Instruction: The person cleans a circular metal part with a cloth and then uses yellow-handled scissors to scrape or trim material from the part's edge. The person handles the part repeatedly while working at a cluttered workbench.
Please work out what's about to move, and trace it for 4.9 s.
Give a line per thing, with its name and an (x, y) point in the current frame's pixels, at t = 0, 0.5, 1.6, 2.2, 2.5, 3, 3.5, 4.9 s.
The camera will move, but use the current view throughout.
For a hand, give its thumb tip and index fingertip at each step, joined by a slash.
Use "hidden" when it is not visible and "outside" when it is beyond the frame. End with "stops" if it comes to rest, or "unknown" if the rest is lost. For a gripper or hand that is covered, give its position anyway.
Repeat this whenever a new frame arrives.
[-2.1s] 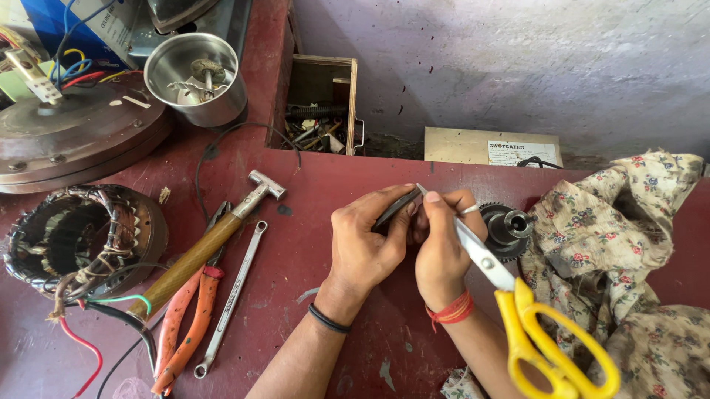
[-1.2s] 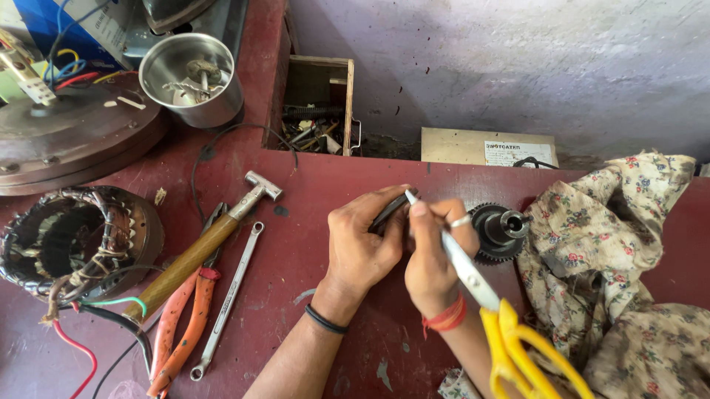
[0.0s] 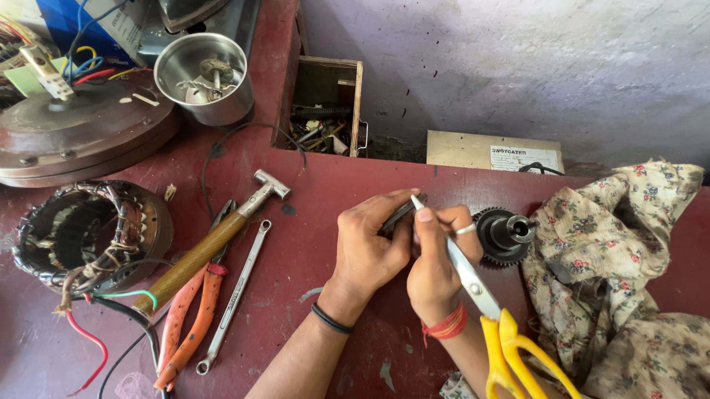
yellow-handled scissors: (497, 318) (503, 317) (502, 309) (485, 327) (479, 329) (495, 320) (515, 294) (506, 296)
left hand: (404, 219)/(413, 190) (405, 217)/(413, 189) (402, 213)/(409, 189) (407, 219)/(415, 190) (407, 217)/(412, 189) (406, 215)/(413, 188) (406, 212)/(410, 190) (416, 211)/(413, 188)

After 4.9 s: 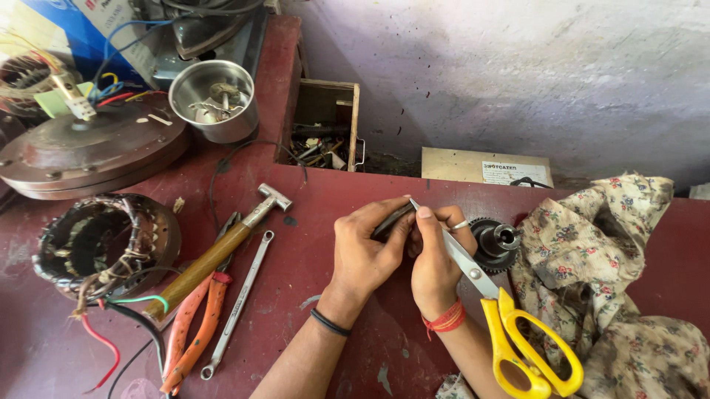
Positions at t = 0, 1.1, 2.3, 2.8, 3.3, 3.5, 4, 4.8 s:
yellow-handled scissors: (496, 297) (479, 316) (520, 271) (521, 270) (515, 293) (515, 287) (512, 292) (518, 296)
right hand: (428, 213)/(427, 230) (415, 218)/(415, 220) (431, 210)/(435, 224) (433, 208)/(437, 226) (431, 215)/(430, 230) stops

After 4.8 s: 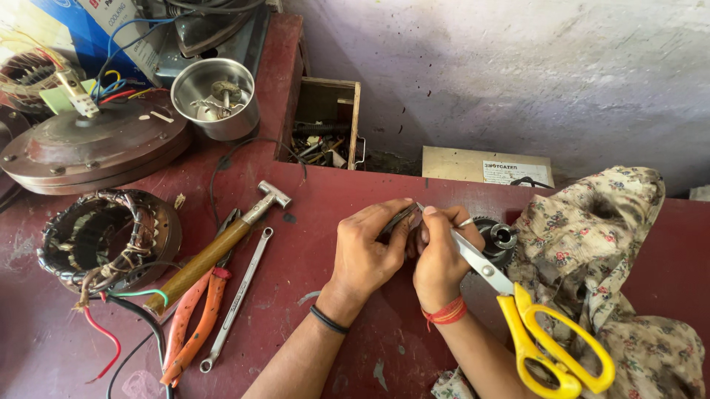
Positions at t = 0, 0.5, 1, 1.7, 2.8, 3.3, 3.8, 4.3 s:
yellow-handled scissors: (510, 293) (510, 297) (505, 308) (490, 326) (483, 328) (491, 317) stops

